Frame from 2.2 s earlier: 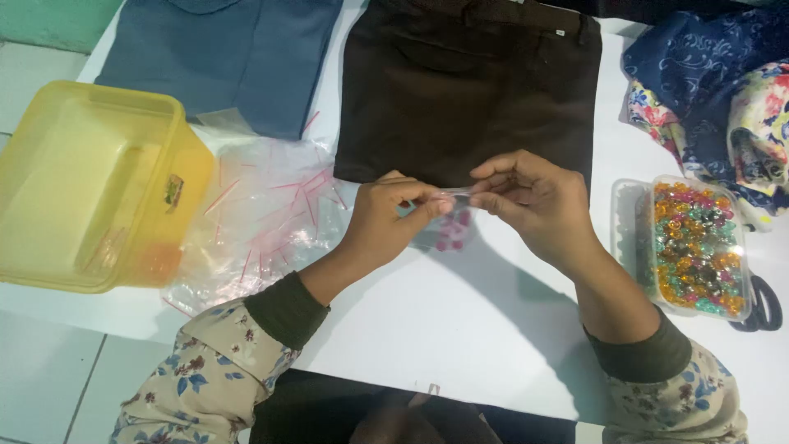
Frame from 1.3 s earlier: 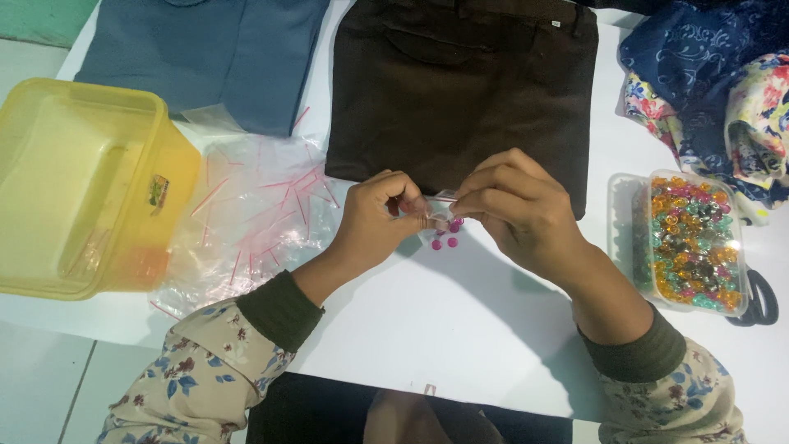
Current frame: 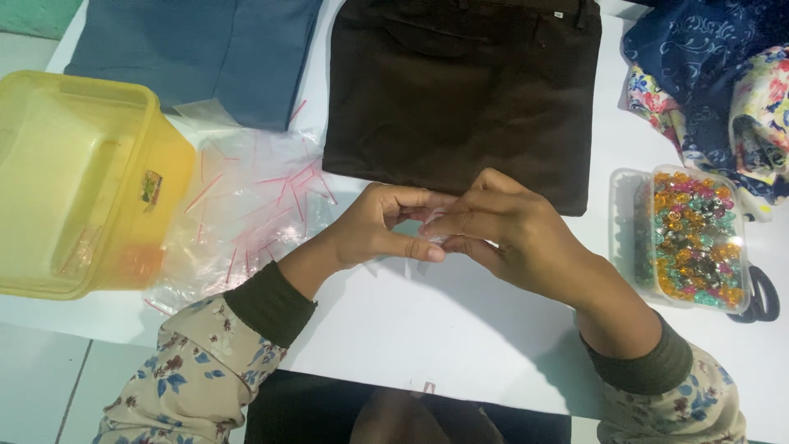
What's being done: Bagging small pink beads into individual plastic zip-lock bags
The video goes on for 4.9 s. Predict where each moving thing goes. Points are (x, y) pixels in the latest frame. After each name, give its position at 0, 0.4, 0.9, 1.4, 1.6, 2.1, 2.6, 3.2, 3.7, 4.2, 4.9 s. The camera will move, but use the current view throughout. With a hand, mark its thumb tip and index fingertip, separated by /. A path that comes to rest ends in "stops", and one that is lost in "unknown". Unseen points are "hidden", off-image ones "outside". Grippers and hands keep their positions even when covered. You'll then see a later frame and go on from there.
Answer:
small clear zip-lock bag: (429, 229) (425, 219) (409, 189) (411, 187) (429, 206) (416, 180) (419, 182) (423, 191) (418, 186) stops
pink bead: (436, 242) (436, 242) (434, 244) (437, 231) (442, 211) hidden hidden hidden hidden hidden hidden
left hand: (445, 259)/(461, 202) (434, 250)/(447, 189) (421, 223)/(421, 163) (422, 221)/(423, 164) (441, 240)/(443, 183) (430, 210)/(425, 157) (433, 214)/(429, 158) (437, 217)/(436, 162) (432, 213)/(429, 159) stops
right hand: (442, 237)/(430, 233) (437, 231)/(434, 220) (440, 247)/(435, 242) (436, 236)/(432, 232) (450, 214)/(445, 206) (456, 234)/(448, 229) (458, 244)/(449, 233) (462, 191)/(464, 182) (446, 233)/(441, 233) (448, 218)/(444, 216) (453, 206)/(448, 200)

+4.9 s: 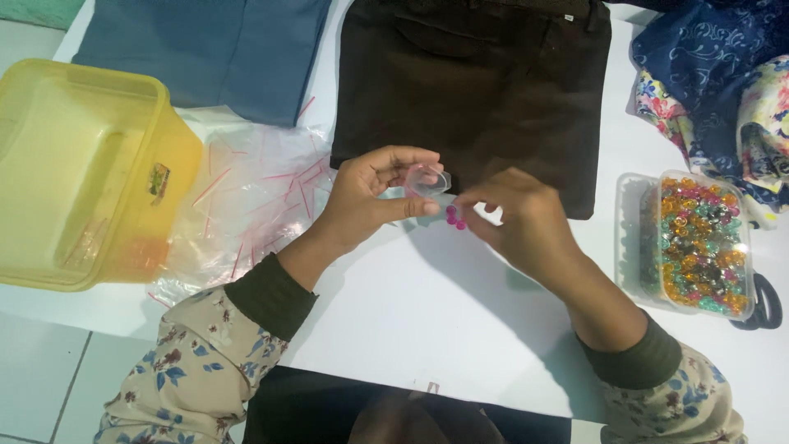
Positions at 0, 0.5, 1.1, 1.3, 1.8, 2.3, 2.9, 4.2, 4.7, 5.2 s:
small clear zip-lock bag: (427, 185) (427, 188) (441, 211) (427, 185) (420, 178) (442, 202) (420, 177) (424, 183) (423, 182) (442, 220)
left hand: (444, 213)/(438, 157) (441, 214)/(437, 160) (461, 239)/(459, 183) (442, 211)/(440, 158) (435, 203)/(430, 152) (458, 231)/(453, 171) (435, 201)/(431, 147) (437, 207)/(432, 154) (438, 207)/(433, 153) (464, 250)/(465, 190)
right hand: (461, 207)/(457, 200) (453, 225)/(449, 219) (451, 209)/(458, 205) (469, 185)/(474, 182) (444, 214)/(439, 209) (463, 190)/(462, 183) (470, 228)/(460, 223) (473, 213)/(469, 205) (470, 224)/(471, 217) (458, 219)/(456, 203)

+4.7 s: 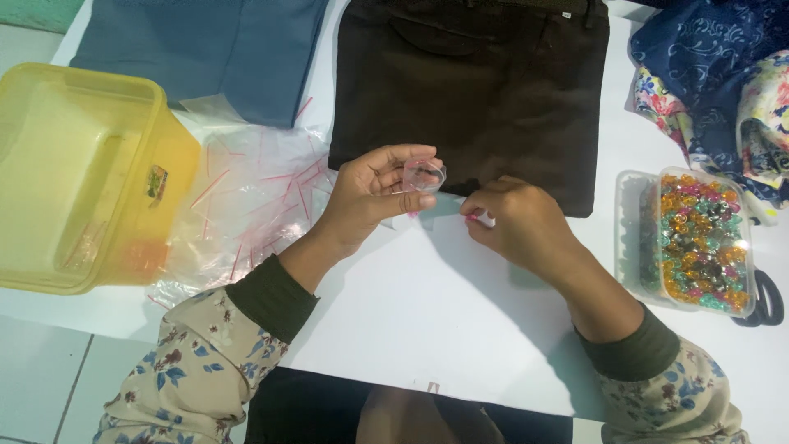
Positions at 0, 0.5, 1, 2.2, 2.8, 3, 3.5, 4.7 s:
small clear zip-lock bag: (423, 180) (443, 218) (430, 189) (438, 219) (455, 217) (453, 212) (426, 234) (2, 239)
pink bead: (472, 216) (456, 209) hidden hidden hidden hidden hidden hidden
left hand: (437, 205)/(432, 151) (464, 247)/(465, 188) (442, 212)/(442, 160) (450, 213)/(462, 173) (455, 230)/(471, 214) (459, 219)/(449, 190) (434, 213)/(435, 209) outside
right hand: (470, 222)/(471, 214) (458, 217)/(455, 201) (475, 203)/(468, 192) (456, 203)/(458, 188) (469, 205)/(474, 191) (471, 203)/(474, 185) (444, 218)/(440, 208) (63, 213)/(13, 206)

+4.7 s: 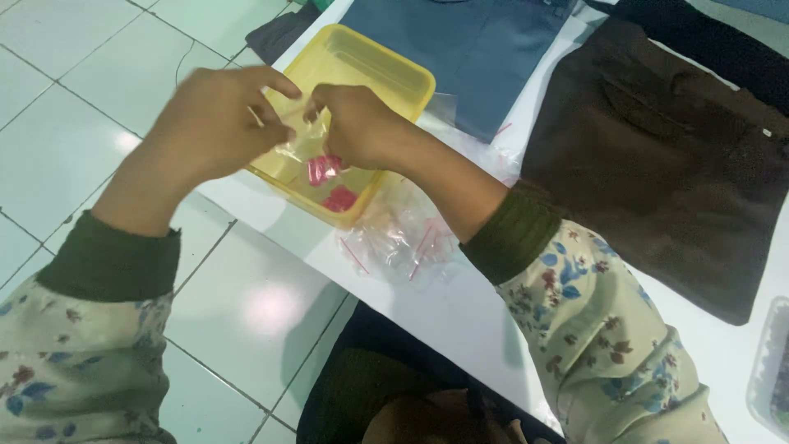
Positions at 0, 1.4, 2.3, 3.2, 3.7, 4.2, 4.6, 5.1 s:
small clear zip-lock bag: (316, 150) (359, 201) hidden hidden hidden hidden hidden hidden
pink bead: hidden hidden hidden hidden outside (673, 306) (636, 272) (634, 271)
left hand: (288, 134)/(295, 105) (515, 221)/(534, 200) outside outside outside (651, 286)/(658, 290) (636, 264)/(638, 270) (671, 294)/(680, 291)
right hand: (345, 146)/(311, 126) (531, 234)/(534, 229) outside outside outside (697, 312)/(698, 310) (654, 280)/(662, 273) (689, 295)/(697, 284)

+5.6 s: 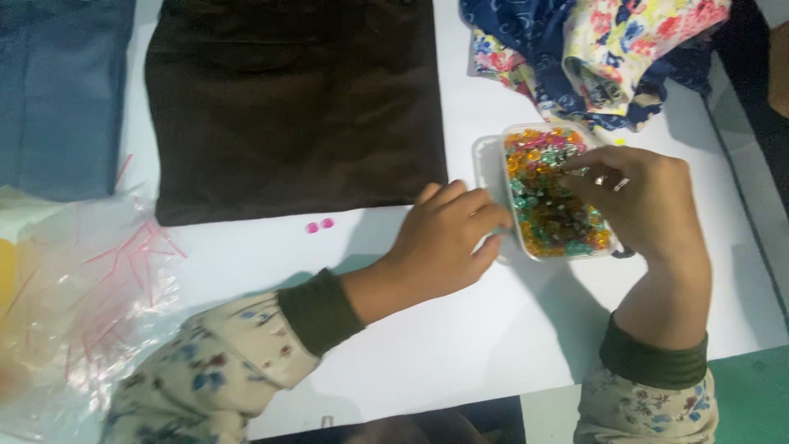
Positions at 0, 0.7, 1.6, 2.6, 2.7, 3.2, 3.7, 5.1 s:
pink bead: hidden hidden hidden hidden hidden (361, 225) (318, 243) hidden
pink bead: hidden hidden hidden hidden hidden (444, 225) (338, 238) hidden
left hand: (495, 238)/(503, 229) (557, 207)/(547, 208) (556, 202)/(549, 205) (560, 194)/(566, 195) (553, 193)/(558, 192) (352, 233)/(358, 222) (304, 249)/(309, 246) (402, 253)/(401, 249)
right hand: (568, 181)/(566, 169) (603, 216)/(588, 208) (589, 237)/(582, 231) (596, 219)/(594, 209) (595, 209)/(595, 203) (443, 231)/(446, 227) (333, 241)/(330, 241) (450, 177)/(446, 168)

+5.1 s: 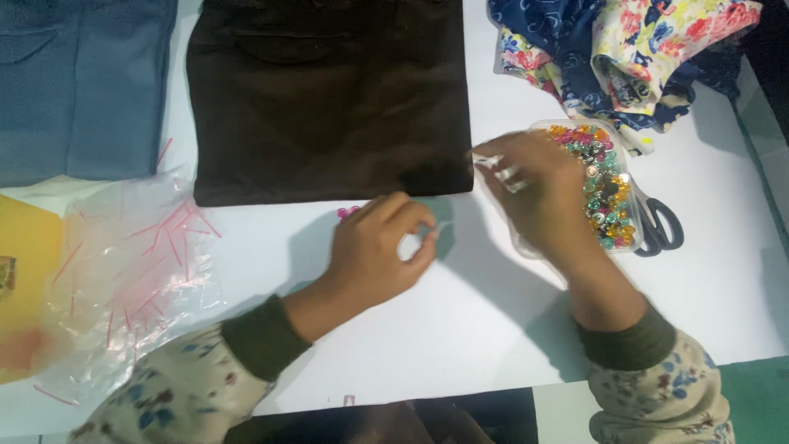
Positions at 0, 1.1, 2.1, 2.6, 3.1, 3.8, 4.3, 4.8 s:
pink bead: hidden hidden hidden hidden (594, 137) (360, 229) (344, 237) (340, 233)
pink bead: hidden hidden hidden (609, 138) (614, 136) (406, 225) (356, 233) (351, 243)
left hand: (426, 237)/(427, 231) (565, 135)/(570, 138) (582, 143)/(575, 141) (585, 141)/(567, 130) (593, 144)/(581, 135) (357, 231)/(348, 223) (338, 243)/(334, 236) (334, 244)/(329, 234)
right hand: (475, 166)/(473, 156) (596, 139)/(591, 133) (604, 150)/(606, 137) (615, 138)/(616, 135) (618, 137)/(612, 137) (410, 226)/(407, 216) (361, 231)/(362, 225) (360, 255)/(356, 235)

